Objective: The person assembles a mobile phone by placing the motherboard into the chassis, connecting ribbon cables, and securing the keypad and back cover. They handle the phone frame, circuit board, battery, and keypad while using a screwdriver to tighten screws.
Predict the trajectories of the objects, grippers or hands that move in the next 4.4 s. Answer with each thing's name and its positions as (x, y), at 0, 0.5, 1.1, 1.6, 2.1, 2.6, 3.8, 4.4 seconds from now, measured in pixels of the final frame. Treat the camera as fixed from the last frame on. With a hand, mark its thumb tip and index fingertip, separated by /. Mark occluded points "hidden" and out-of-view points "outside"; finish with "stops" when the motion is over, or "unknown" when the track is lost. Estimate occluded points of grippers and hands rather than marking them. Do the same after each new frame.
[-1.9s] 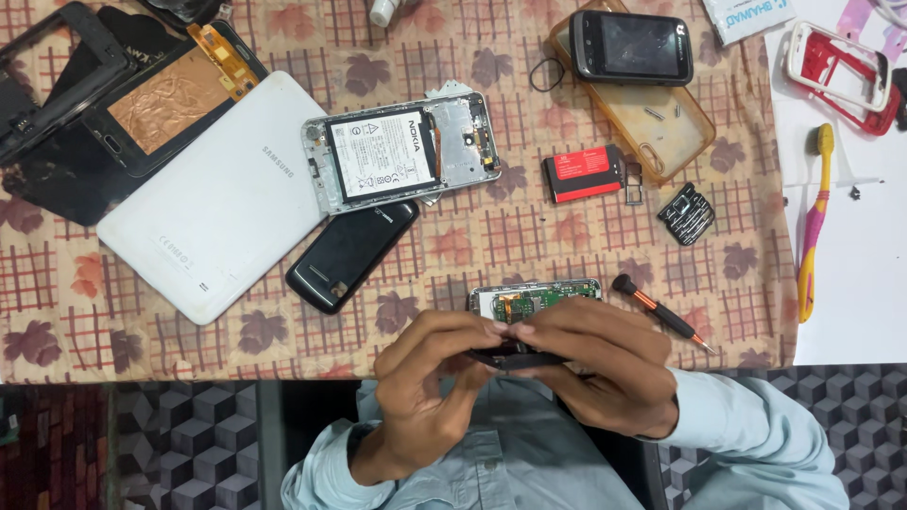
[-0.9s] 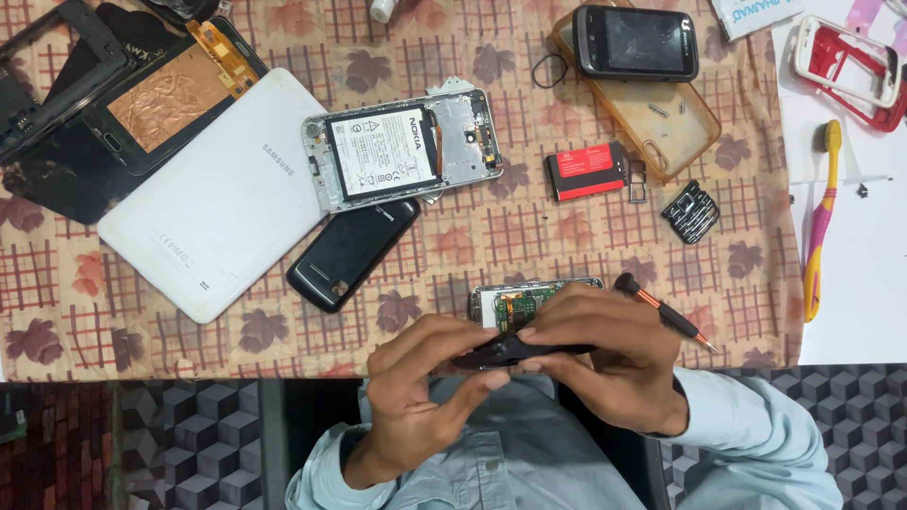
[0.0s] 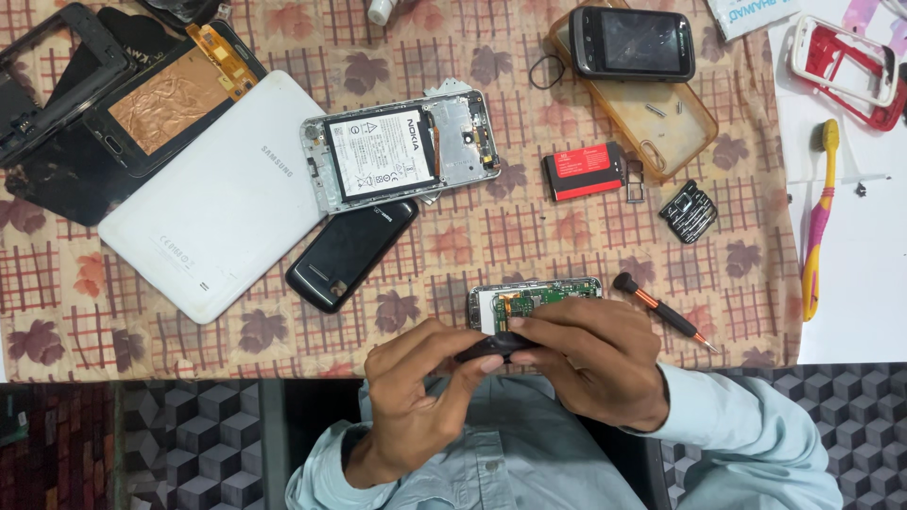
black phone housing frame: (516, 347) (513, 335) (522, 349) (523, 327) (528, 336) (529, 336) (519, 308) (516, 307)
left hand: (496, 354)/(484, 334) (484, 341)/(466, 293) (491, 352)/(497, 311) (498, 328)/(495, 291) (498, 358)/(497, 313) (494, 376)/(506, 347) (485, 359)/(476, 287) (479, 358)/(468, 288)
right hand: (512, 350)/(522, 321) (508, 360)/(504, 339) (501, 371)/(509, 346) (511, 359)/(512, 323) (529, 359)/(522, 312) (549, 366)/(548, 345) (510, 307)/(489, 278) (550, 338)/(522, 302)

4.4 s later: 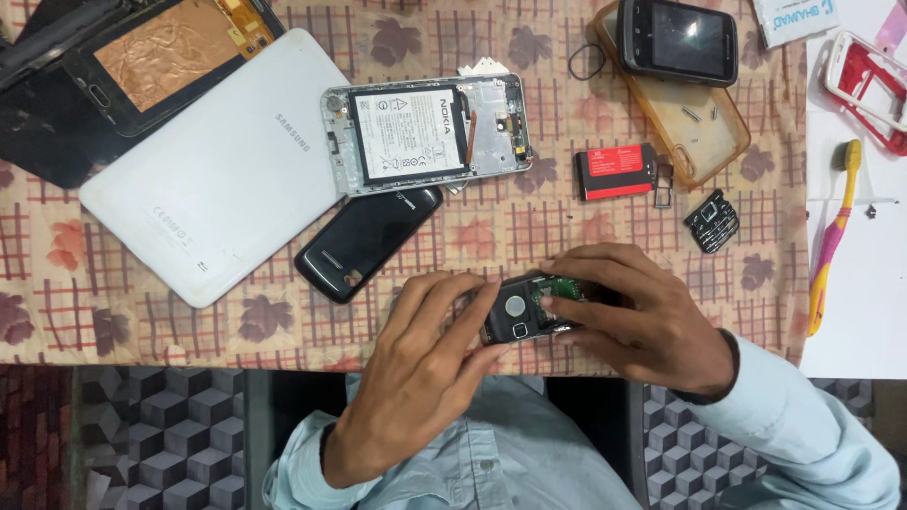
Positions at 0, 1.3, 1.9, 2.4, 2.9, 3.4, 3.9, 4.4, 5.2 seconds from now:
black phone housing frame: (539, 306) (546, 304) (544, 304) (550, 304) (550, 304) (546, 306) (549, 305) (538, 290) (539, 284)
left hand: (495, 357)/(490, 283) (497, 357)/(498, 293) (499, 360)/(501, 293) (501, 357)/(502, 294) (499, 354)/(497, 299) (501, 355)/(495, 302) (493, 353)/(496, 295) (519, 331)/(502, 284) (497, 304)/(519, 273)
right hand: (568, 339)/(547, 302) (598, 331)/(599, 275) (615, 327)/(611, 257) (617, 322)/(609, 260) (603, 340)/(595, 269) (604, 336)/(602, 305) (599, 352)/(603, 285) (572, 307)/(555, 264) (547, 306)/(562, 278)

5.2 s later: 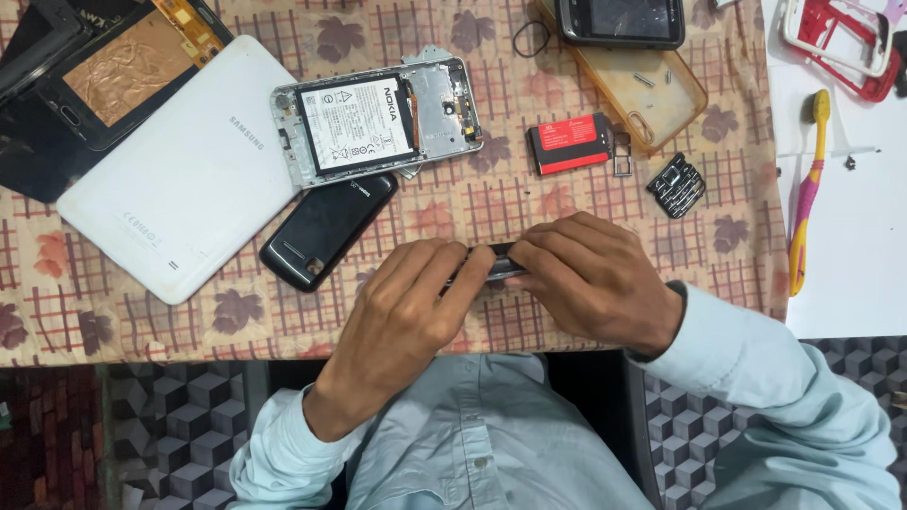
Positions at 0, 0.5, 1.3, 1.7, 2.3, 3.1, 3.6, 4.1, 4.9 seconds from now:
black phone housing frame: (499, 259) (522, 275) (512, 327) (506, 315) (505, 309) (489, 288) (482, 283) (483, 282) (489, 270)
phone body with green circuit board: (499, 271) (524, 291) (514, 345) (508, 332) (508, 322) (491, 300) (484, 294) (486, 293) (492, 280)
black and orange screwdriver: (623, 281) (623, 281) hidden hidden hidden hidden hidden hidden (653, 179)
black phone keypad: (676, 186) (676, 186) (676, 186) (676, 186) (676, 186) (676, 186) (676, 186) (676, 186) (699, 159)
left hand: (462, 281)/(477, 249) (452, 307)/(471, 266) (446, 340)/(475, 313) (440, 338)/(471, 301) (446, 330)/(476, 295) (421, 315)/(443, 281) (415, 308)/(437, 274) (415, 312)/(437, 275) (417, 306)/(445, 266)
right hand: (510, 281)/(520, 251) (573, 284)/(574, 248) (583, 381)/(562, 320) (580, 367)/(553, 314) (561, 338)/(552, 299) (467, 311)/(458, 285) (481, 342)/(466, 322) (553, 439)/(535, 425) (672, 197)/(682, 179)

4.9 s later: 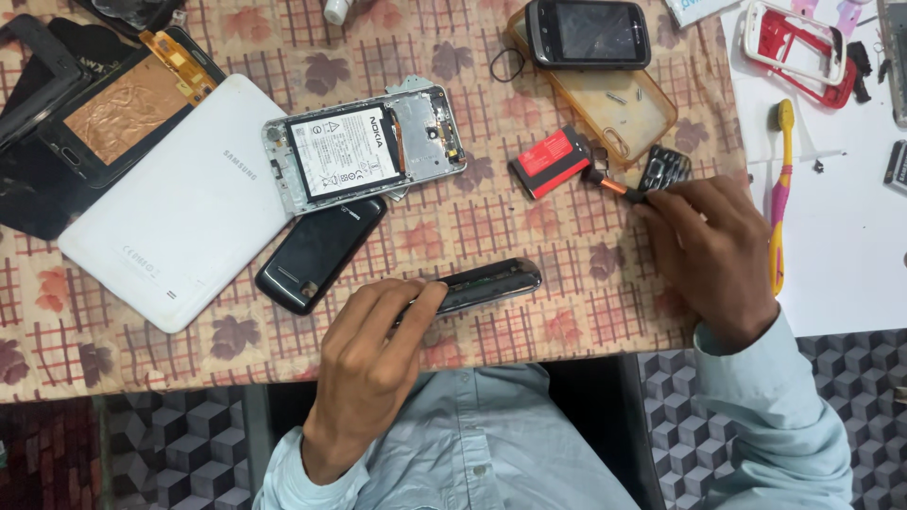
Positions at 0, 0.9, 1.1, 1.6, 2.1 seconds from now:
black phone housing frame: (475, 283) (493, 304) (493, 300) (490, 296) (487, 293)
phone body with green circuit board: (478, 293) (494, 318) (496, 312) (493, 304) (492, 292)
black and orange screwdriver: (626, 191) (599, 293) (591, 320) (659, 272) (735, 193)
left hand: (408, 322)/(432, 281) (429, 341)/(460, 298) (425, 337)/(452, 295) (429, 325)/(448, 293) (460, 328)/(463, 296)
right hand: (645, 207)/(652, 190) (524, 315)/(530, 286) (553, 349)/(562, 282) (650, 265)/(644, 260) (719, 206)/(715, 176)

